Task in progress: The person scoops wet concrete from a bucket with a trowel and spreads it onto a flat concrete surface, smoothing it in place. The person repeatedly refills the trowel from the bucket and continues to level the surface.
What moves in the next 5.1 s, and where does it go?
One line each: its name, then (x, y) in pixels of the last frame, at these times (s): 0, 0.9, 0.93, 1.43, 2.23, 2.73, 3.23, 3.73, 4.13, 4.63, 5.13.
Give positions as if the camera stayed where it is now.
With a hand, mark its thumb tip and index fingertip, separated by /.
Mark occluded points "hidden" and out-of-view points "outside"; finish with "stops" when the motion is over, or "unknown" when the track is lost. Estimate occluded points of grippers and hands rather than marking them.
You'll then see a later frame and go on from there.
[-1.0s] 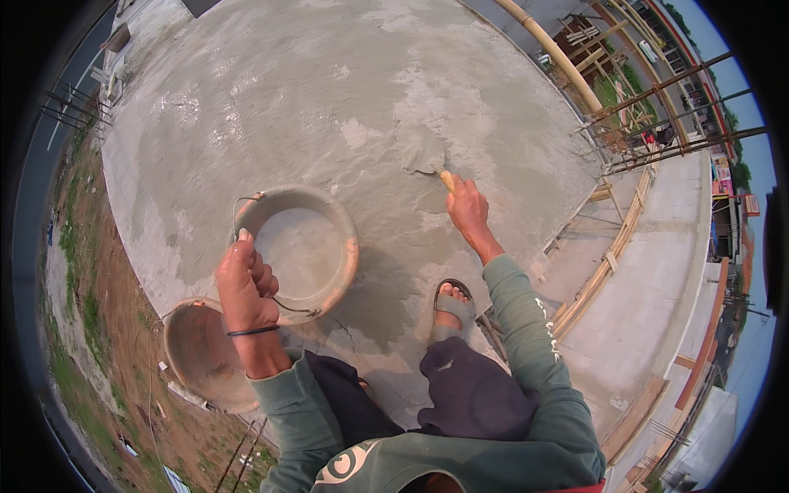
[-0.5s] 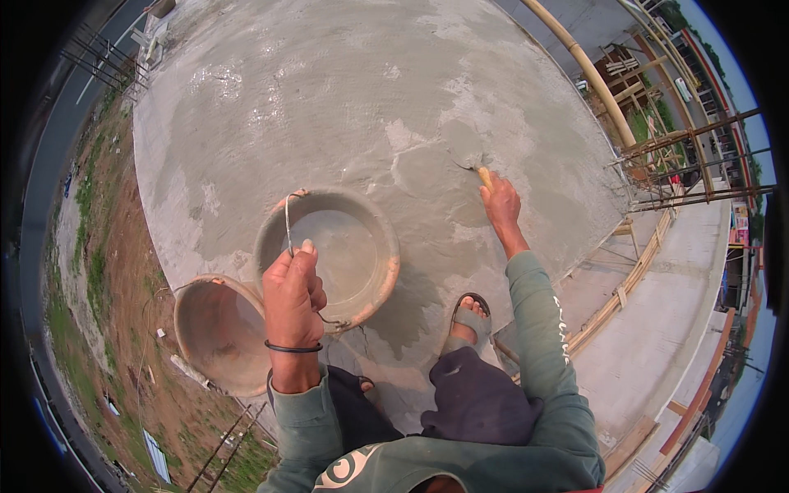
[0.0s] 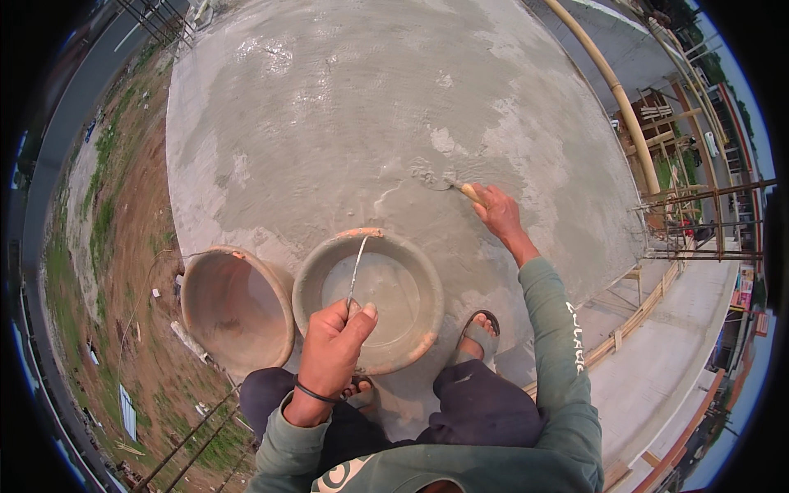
trowel with wooden handle: (441, 181) (364, 126) (362, 116) (410, 282) (381, 154) (435, 250) (362, 109) (351, 76) (353, 77) (380, 93) (282, 56)
grey cement-coated bucket with wire handle: (369, 302) (366, 282) (364, 276) (310, 152) (232, 155) (232, 156) stops
left hand: (372, 308)/(361, 335) (356, 301)/(349, 329) (348, 293)/(342, 321) (221, 125)/(220, 157) (179, 127)/(182, 144) (171, 149)/(176, 164) (152, 185)/(163, 193) (135, 223)/(131, 258) (409, 162)/(381, 178) (458, 208)/(423, 218) (461, 212)/(433, 226)
right hand: (478, 204)/(478, 184) (408, 135)/(407, 125) (404, 127)/(403, 117) (440, 261)/(433, 251) (429, 155)/(431, 143) (471, 219)/(461, 205) (408, 101)/(403, 92) (391, 67)/(381, 63) (386, 63)/(375, 58) (399, 61)/(385, 60) (311, 45)/(305, 43)

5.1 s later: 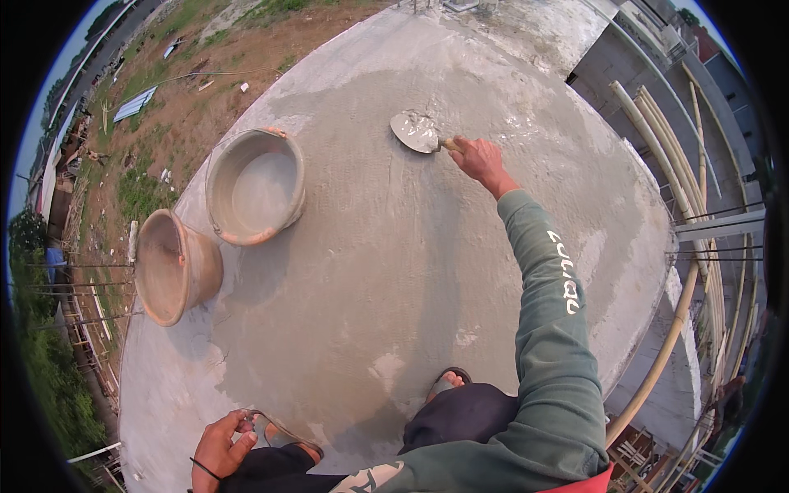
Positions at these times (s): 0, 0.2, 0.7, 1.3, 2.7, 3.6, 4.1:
trowel with wooden handle: (423, 134) (415, 135) (422, 123) (400, 177) (394, 208) (411, 233) (401, 263)
left hand: (253, 438)/(247, 416) (257, 435)/(251, 414) (261, 429)/(254, 408) (266, 430)/(259, 410) (264, 422)/(259, 398) (259, 426)/(252, 398) (278, 407)/(272, 386)
right hand: (453, 159)/(455, 148) (447, 153)/(449, 145) (446, 146)/(447, 137) (449, 176)/(444, 159) (448, 207)/(439, 190) (450, 271)/(450, 249) (434, 307)/(431, 286)

